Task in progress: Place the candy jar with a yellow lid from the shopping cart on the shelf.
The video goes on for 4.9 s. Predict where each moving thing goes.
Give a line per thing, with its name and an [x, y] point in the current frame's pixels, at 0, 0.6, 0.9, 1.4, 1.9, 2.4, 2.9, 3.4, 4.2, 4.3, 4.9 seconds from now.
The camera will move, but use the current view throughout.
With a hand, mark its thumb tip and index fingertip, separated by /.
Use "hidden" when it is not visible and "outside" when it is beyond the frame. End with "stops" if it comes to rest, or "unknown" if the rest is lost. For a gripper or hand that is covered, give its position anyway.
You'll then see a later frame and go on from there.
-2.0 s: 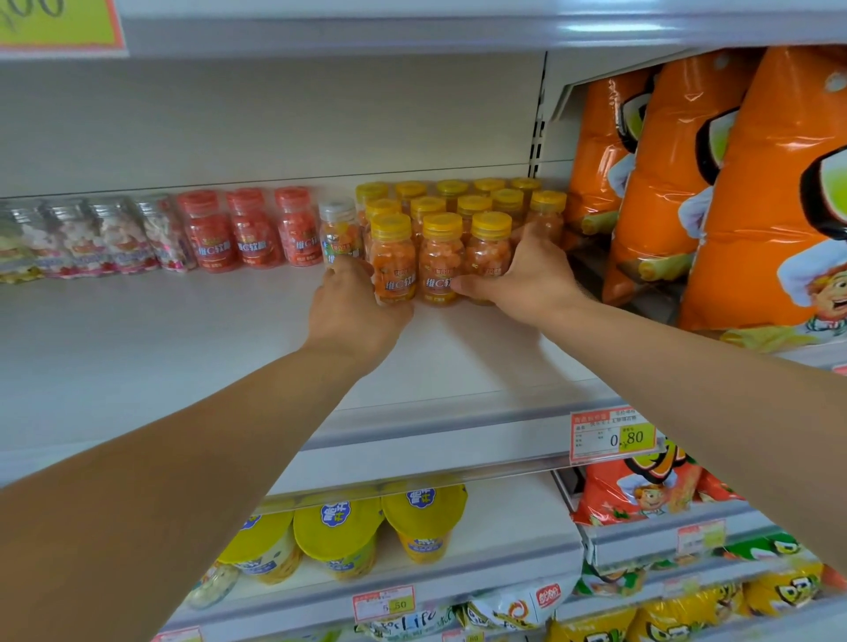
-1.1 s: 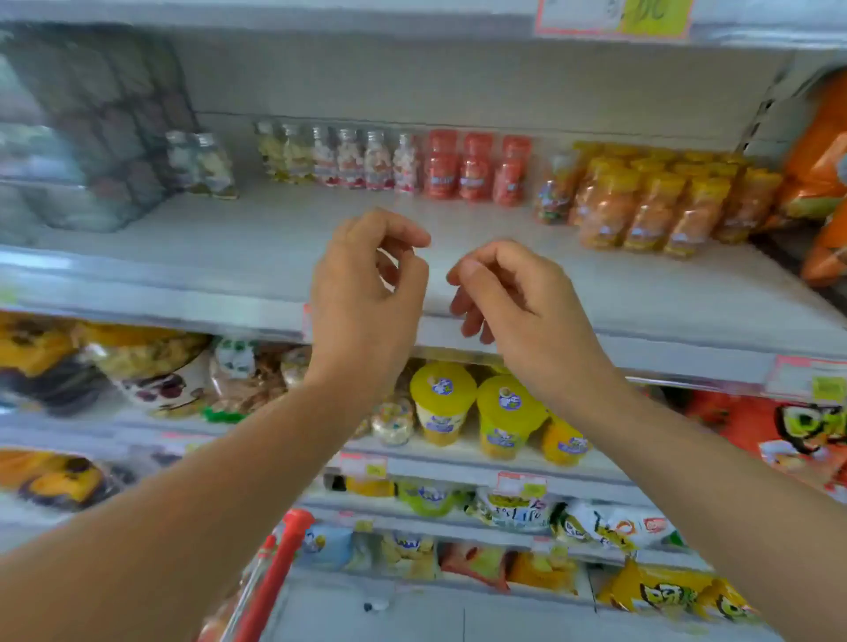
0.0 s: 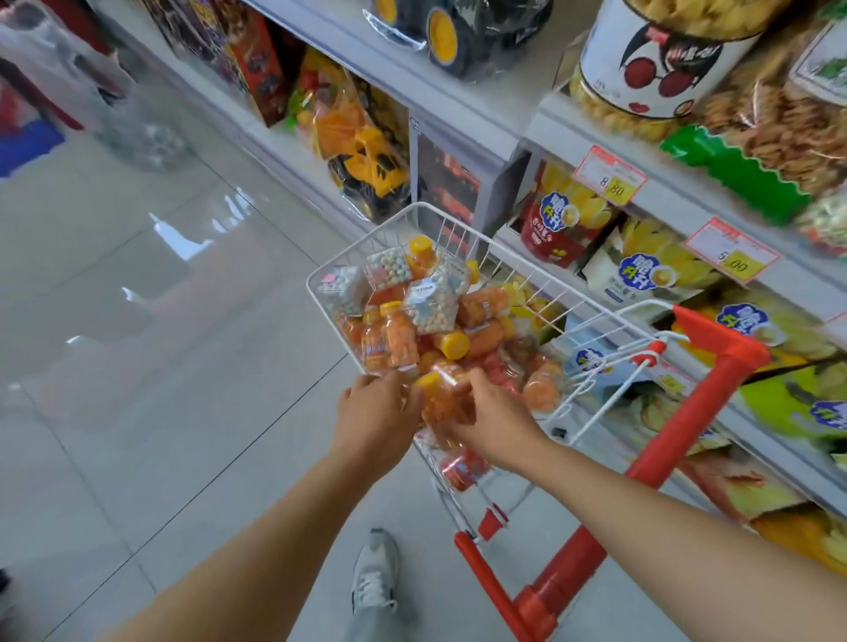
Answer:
orange candy jar with yellow lid: [443, 394] [397, 369] [407, 359] hidden hidden hidden hidden hidden hidden hidden hidden
orange candy jar with yellow lid: hidden [450, 379] [472, 359] outside hidden hidden hidden hidden hidden hidden hidden
left hand: [422, 380]/[415, 380] [399, 334]/[396, 338] [422, 317]/[414, 323] outside unknown
right hand: [430, 423]/[453, 390] [438, 375]/[469, 367] [459, 352]/[479, 350] outside unknown

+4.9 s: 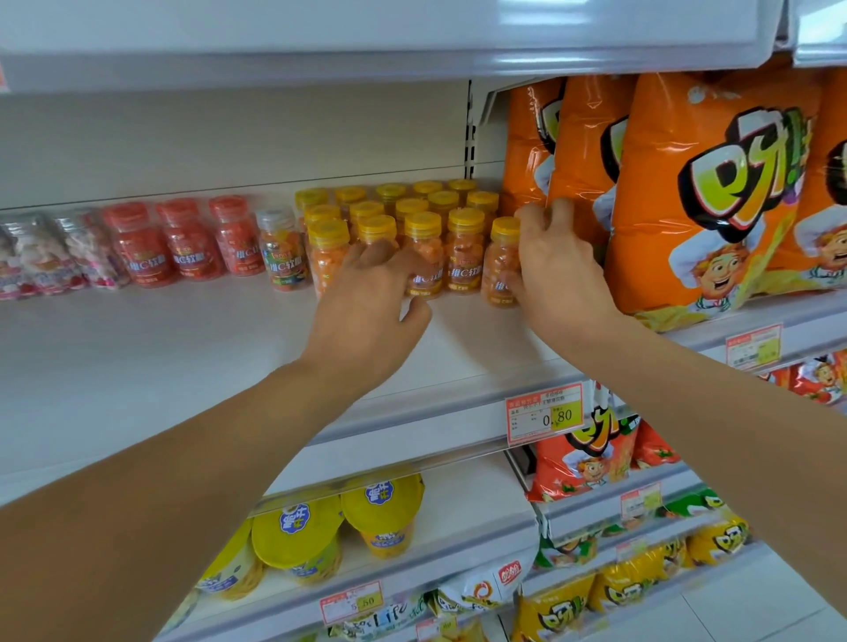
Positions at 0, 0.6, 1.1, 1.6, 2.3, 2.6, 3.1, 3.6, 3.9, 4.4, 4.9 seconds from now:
orange candy jar with yellow lid: [503, 262] [499, 249] stops
left hand: [418, 289]/[425, 270] [468, 266]/[477, 205] [460, 260]/[466, 201] [141, 365]/[186, 329] outside outside outside outside outside outside outside
right hand: [523, 274]/[526, 213] [524, 238]/[519, 194] [515, 242]/[515, 189] [224, 369]/[221, 364] outside outside outside outside outside outside outside

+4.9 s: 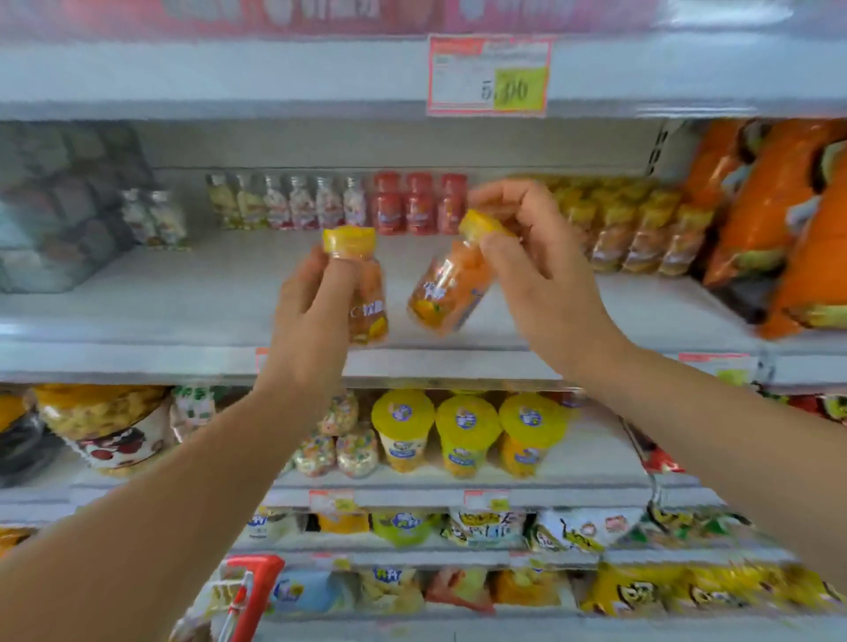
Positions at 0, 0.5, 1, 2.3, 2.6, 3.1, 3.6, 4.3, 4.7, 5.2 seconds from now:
orange candy jar with yellow lid: [357, 286] [520, 258] [516, 265] [555, 253] stops
orange candy jar with yellow lid: [457, 274] [584, 267] [581, 269] [607, 258] [600, 256] stops
left hand: [357, 268]/[378, 267] [539, 246]/[536, 233] [539, 272]/[529, 248] [557, 281]/[548, 258] [564, 281]/[553, 258] [545, 270]/[530, 240] [194, 447]/[216, 437] outside outside outside
right hand: [482, 232]/[468, 206] [603, 243]/[585, 223] [564, 292]/[591, 237] [590, 287]/[609, 250] [582, 286]/[600, 247] [607, 263]/[634, 244] [261, 466]/[259, 473] outside outside outside

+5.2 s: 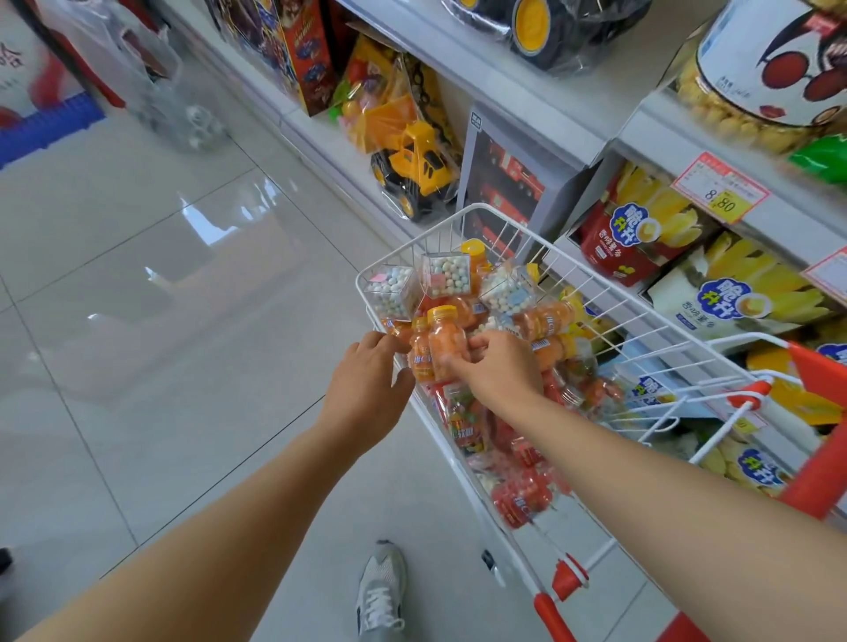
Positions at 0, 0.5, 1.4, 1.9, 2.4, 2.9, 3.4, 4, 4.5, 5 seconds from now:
orange candy jar with yellow lid: [447, 342] [385, 317] [385, 326] outside hidden hidden hidden hidden hidden hidden
orange candy jar with yellow lid: [422, 351] [422, 351] [443, 324] outside hidden hidden hidden hidden hidden hidden
left hand: [411, 359]/[413, 337] [389, 300]/[389, 318] [397, 297]/[392, 307] outside unknown
right hand: [439, 351]/[460, 360] [445, 310]/[440, 301] [440, 319]/[451, 282] outside unknown

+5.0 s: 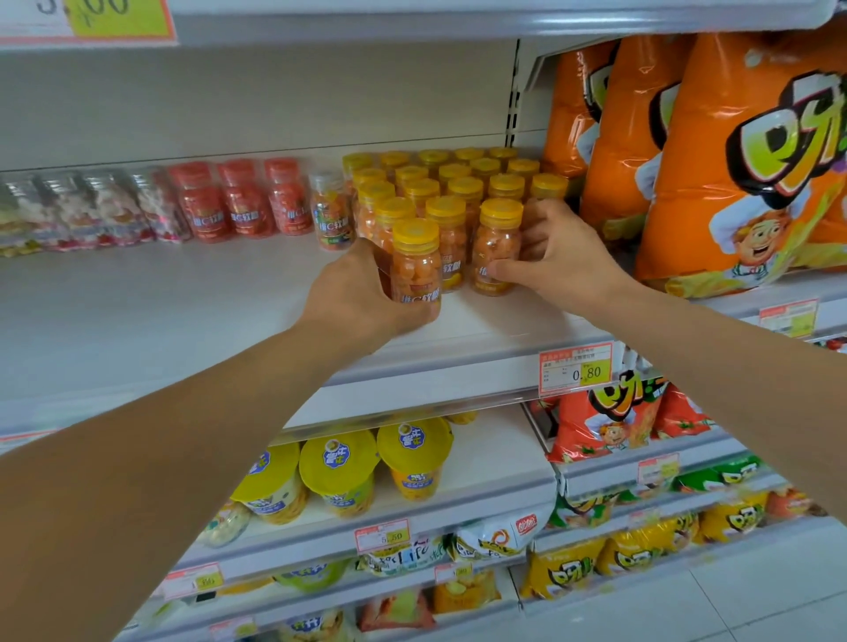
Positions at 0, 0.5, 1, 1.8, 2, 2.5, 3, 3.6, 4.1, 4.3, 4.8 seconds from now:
orange candy jar with yellow lid: [416, 269] [426, 270] [529, 264] [532, 237] [534, 229] stops
left hand: [442, 306]/[400, 262] [457, 315]/[424, 288] [420, 275]/[429, 264] [446, 270]/[456, 196] [436, 271]/[439, 195] outside outside outside outside outside outside
right hand: [484, 271]/[508, 223] [472, 241]/[490, 221] [510, 263]/[528, 247] [510, 251]/[551, 211] [521, 241]/[563, 197] outside/[57, 587] outside outside outside outside outside

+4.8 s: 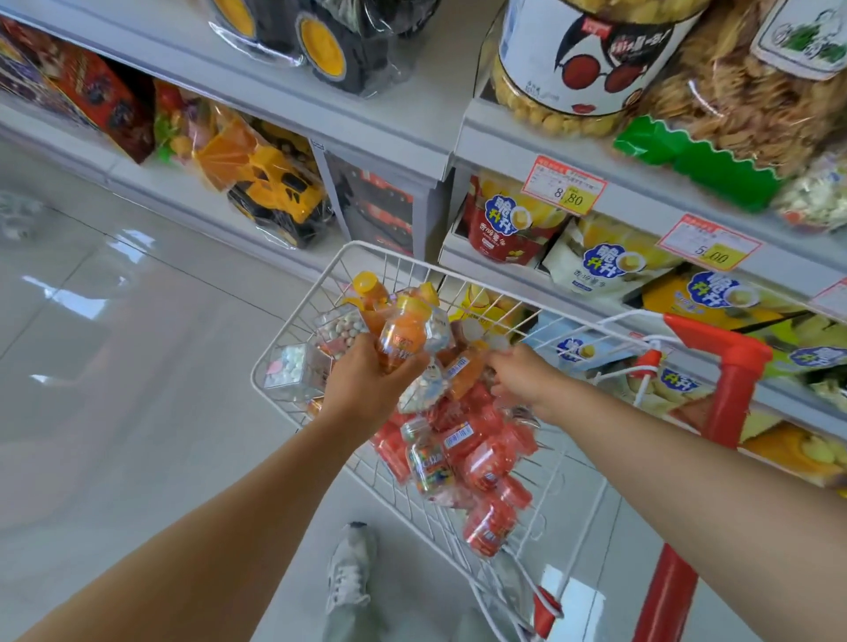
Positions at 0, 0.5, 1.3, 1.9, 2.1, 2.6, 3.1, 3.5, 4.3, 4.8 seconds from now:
orange candy jar with yellow lid: [405, 328] [411, 318] [582, 302] outside hidden hidden hidden hidden hidden hidden
orange candy jar with yellow lid: [468, 369] [468, 377] [686, 328] outside hidden hidden hidden hidden hidden hidden
left hand: [427, 350]/[394, 361] [428, 335]/[399, 336] [604, 298]/[594, 309] outside unknown
right hand: [477, 349]/[477, 358] [466, 350]/[472, 364] [705, 268]/[681, 296] unknown

